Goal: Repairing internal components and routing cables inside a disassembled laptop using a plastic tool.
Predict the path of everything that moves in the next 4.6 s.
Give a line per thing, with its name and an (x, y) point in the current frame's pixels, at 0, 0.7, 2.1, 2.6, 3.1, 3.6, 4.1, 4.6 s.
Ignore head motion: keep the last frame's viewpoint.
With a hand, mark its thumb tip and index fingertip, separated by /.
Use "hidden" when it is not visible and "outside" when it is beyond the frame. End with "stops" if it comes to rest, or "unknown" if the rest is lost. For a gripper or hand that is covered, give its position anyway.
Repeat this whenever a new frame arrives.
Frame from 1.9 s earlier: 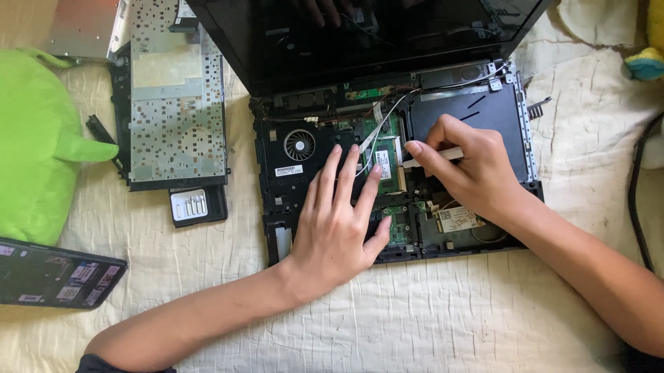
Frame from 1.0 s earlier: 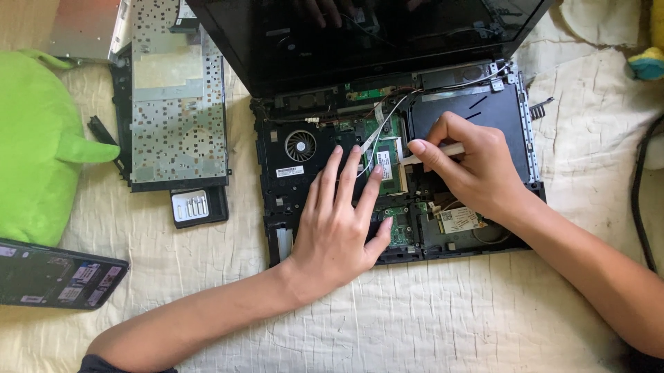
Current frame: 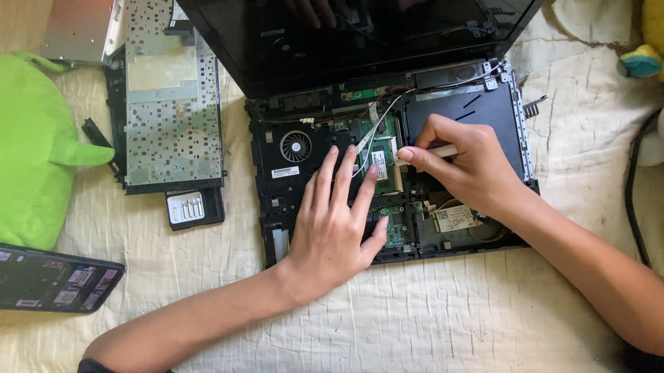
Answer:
white plastic pry tool: (426, 156) (427, 155) (426, 155) (427, 154) (426, 155) (426, 158) (476, 212) (444, 208)
left hand: (386, 218)/(374, 166) (387, 218)/(371, 166) (391, 222)/(375, 167) (382, 218)/(378, 168) (382, 222)/(377, 165) (359, 205)/(375, 163) stops
right hand: (401, 154)/(426, 160) (400, 153)/(429, 159) (402, 149)/(426, 159) (403, 147)/(426, 159) (407, 146)/(426, 158) (399, 159)/(413, 155) (430, 223)/(439, 202) (430, 217)/(422, 200)

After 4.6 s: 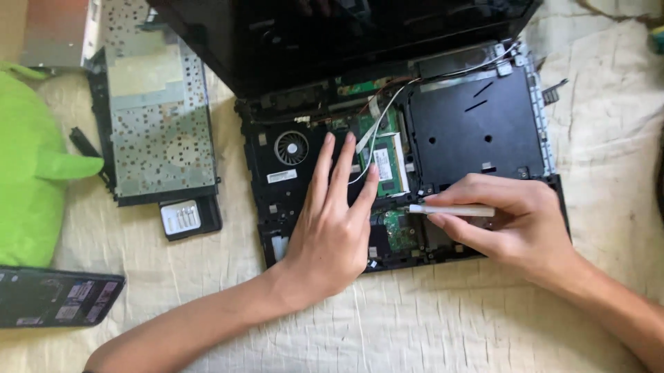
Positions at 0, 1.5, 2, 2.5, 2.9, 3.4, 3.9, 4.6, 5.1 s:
white plastic pry tool: (451, 210) (435, 221) stops
right hand: (436, 220)/(428, 202) (419, 231)/(402, 208) (419, 232)/(402, 208) (419, 232)/(402, 211) stops

